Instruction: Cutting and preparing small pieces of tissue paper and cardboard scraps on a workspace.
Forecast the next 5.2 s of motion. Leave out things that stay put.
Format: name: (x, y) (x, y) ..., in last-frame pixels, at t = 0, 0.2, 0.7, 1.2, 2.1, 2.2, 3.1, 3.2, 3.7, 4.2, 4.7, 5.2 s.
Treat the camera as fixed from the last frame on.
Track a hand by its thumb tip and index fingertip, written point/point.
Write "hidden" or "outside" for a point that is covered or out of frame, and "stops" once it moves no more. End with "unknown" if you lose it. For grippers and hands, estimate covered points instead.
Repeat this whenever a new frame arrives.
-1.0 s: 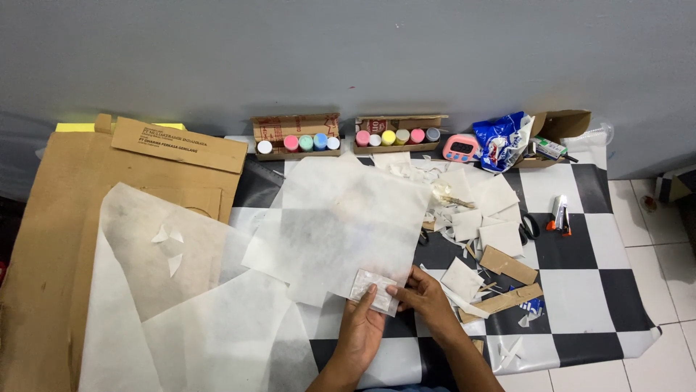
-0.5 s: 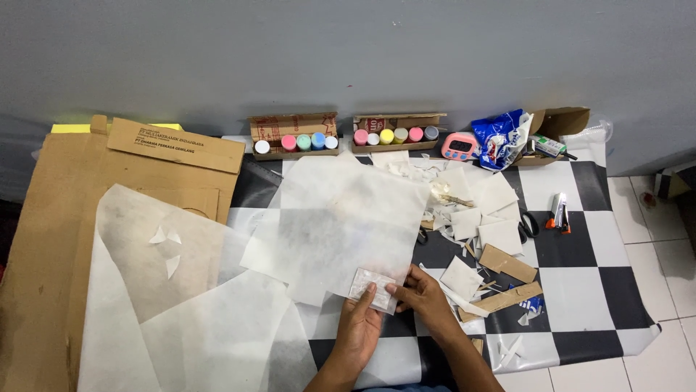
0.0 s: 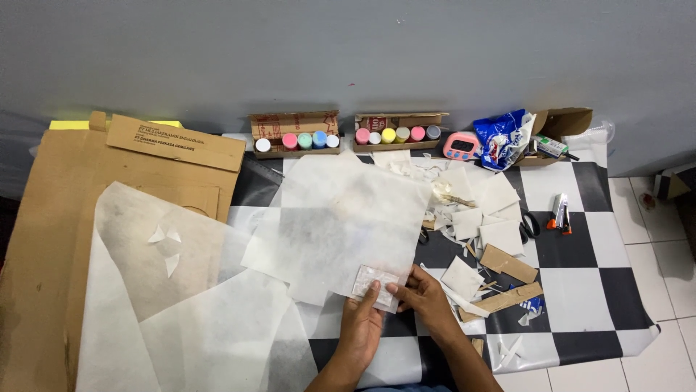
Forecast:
translucent white tissue sheet: (352, 231) (352, 231) (353, 231) (347, 244) (361, 240) (360, 239) (360, 238) (360, 238) (360, 238) (360, 237) stops
small white rectangular panel: (377, 289) (377, 287) (378, 286) (363, 294) (333, 275) (333, 275) (334, 274) (334, 274) (333, 274) (334, 275) (330, 277) (328, 276)
left hand: (377, 282)/(377, 265) (377, 281)/(377, 266) (378, 281)/(377, 266) (366, 292)/(372, 283) (336, 273)/(335, 264) stops
right hand: (389, 286)/(388, 274) (391, 285)/(389, 276) (392, 284)/(389, 274) (398, 265)/(390, 260) (403, 259)/(396, 254) (403, 259)/(398, 252) (403, 259)/(399, 249) (403, 258)/(397, 251) (404, 259)/(398, 249) (344, 302)/(349, 278) (330, 298)/(331, 274) (330, 295)/(329, 273)

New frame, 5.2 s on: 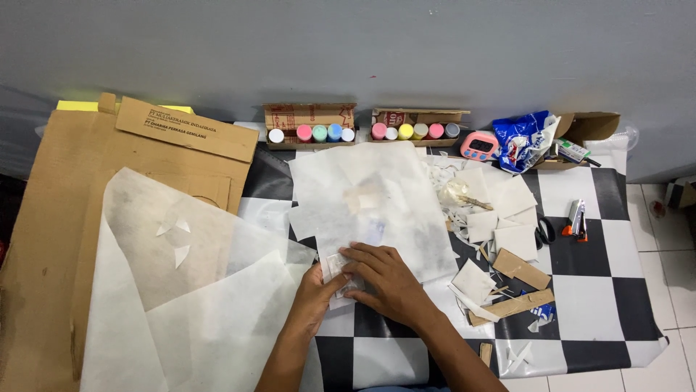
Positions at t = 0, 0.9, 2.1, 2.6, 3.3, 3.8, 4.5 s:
translucent white tissue sheet: (371, 232) (372, 234) (331, 238) (349, 237) (362, 228) (362, 227) (357, 227)
small white rectangular panel: (341, 273) (347, 272) (300, 284) (326, 277) (347, 271) (346, 271) (342, 268)
black-handled scissors: hidden hidden (420, 220) (441, 250) (406, 321) (398, 313) (394, 310)
left hand: (349, 271)/(350, 262) (351, 270)/(349, 260) (306, 283)/(303, 268) (330, 275)/(327, 261) (352, 266)/(347, 250) (350, 268)/(346, 252) (347, 264)/(342, 249)
right hand: (344, 293)/(344, 271) (381, 293)/(380, 260) (425, 242)/(433, 228) (452, 261)/(451, 245) (410, 346)/(401, 329) (399, 335)/(389, 318) (393, 329)/(386, 316)

